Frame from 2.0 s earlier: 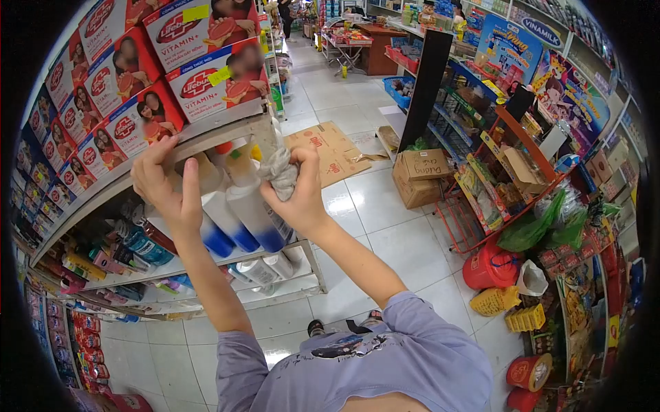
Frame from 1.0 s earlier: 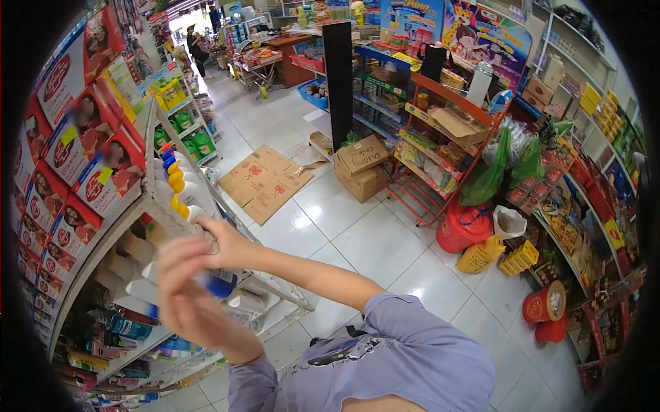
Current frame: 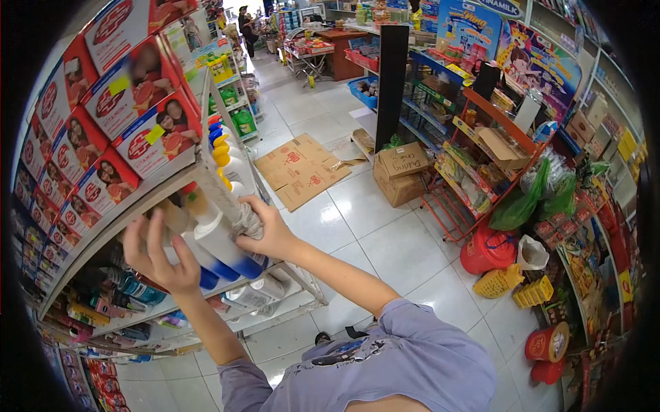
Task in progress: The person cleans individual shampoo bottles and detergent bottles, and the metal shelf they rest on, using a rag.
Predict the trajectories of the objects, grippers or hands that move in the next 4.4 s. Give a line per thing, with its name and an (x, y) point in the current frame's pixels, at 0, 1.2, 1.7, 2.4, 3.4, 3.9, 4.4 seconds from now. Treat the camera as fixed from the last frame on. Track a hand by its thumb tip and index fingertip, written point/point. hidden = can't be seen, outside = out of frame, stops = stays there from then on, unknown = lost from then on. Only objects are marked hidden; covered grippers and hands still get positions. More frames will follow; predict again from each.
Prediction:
gray rag: (249, 221) (267, 244) (274, 252) (280, 259) (258, 198) (240, 213) (264, 243)
left hand: (168, 231)/(153, 209) (158, 214)/(131, 192) (159, 214)/(131, 193) (159, 217)/(131, 193) (162, 216)/(131, 194) stops
right hand: (239, 241)/(238, 204) (256, 255)/(264, 226) (266, 263)/(274, 236) (274, 268)/(279, 245) (246, 208)/(258, 181) (233, 217)/(243, 197) (256, 250)/(267, 231)

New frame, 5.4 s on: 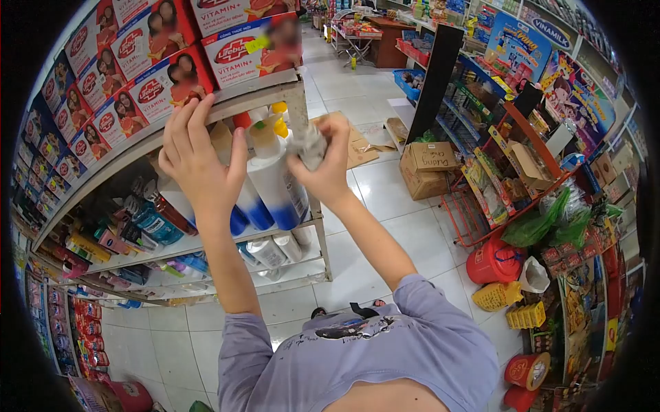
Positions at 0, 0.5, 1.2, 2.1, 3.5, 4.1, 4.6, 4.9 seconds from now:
gray rag: (310, 147) (310, 167) (316, 176) (311, 161) (310, 164) (301, 155) (312, 190) (317, 205)
right hand: (294, 155)/(320, 129) (297, 176)/(321, 154) (300, 183)/(319, 162) (297, 170)/(320, 141) (296, 179)/(320, 142) (287, 169)/(310, 139) unknown

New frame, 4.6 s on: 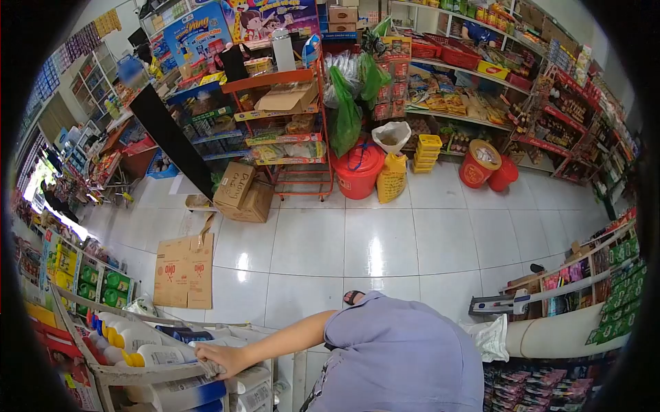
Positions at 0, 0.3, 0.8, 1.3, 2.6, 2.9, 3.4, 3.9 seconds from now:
gray rag: (189, 368) (207, 365) (130, 375) (196, 368) (213, 366) (212, 366) (188, 368) (132, 376)

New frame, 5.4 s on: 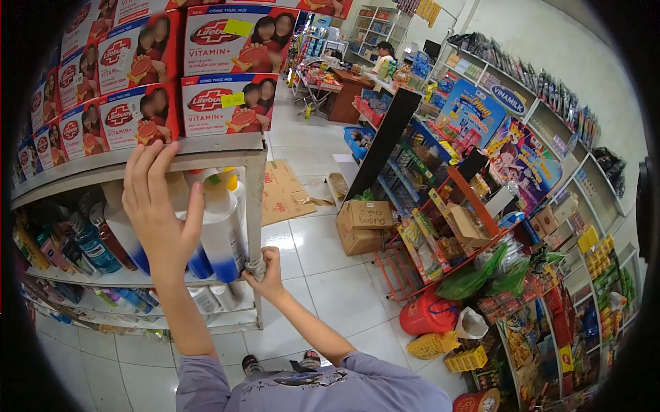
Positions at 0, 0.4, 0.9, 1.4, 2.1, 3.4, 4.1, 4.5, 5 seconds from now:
gray rag: (255, 268) (256, 271) (257, 270) (257, 243) (256, 263) (271, 248) (264, 269) (262, 275) (259, 298)
left hand: (187, 185)/(171, 144) (185, 181)/(171, 142) (193, 178)/(176, 142) (189, 189)/(175, 147) (193, 186)/(177, 148) (195, 187)/(179, 147) (199, 179)/(180, 143) (194, 180)/(177, 143) (184, 174)/(172, 144)
right hand: (245, 270)/(262, 255) (244, 272)/(262, 258) (243, 271)/(262, 259) (243, 243)/(265, 235) (244, 260)/(264, 249) (260, 252)/(276, 238) (267, 270)/(264, 263) (252, 277)/(268, 262) (253, 303)/(264, 291)

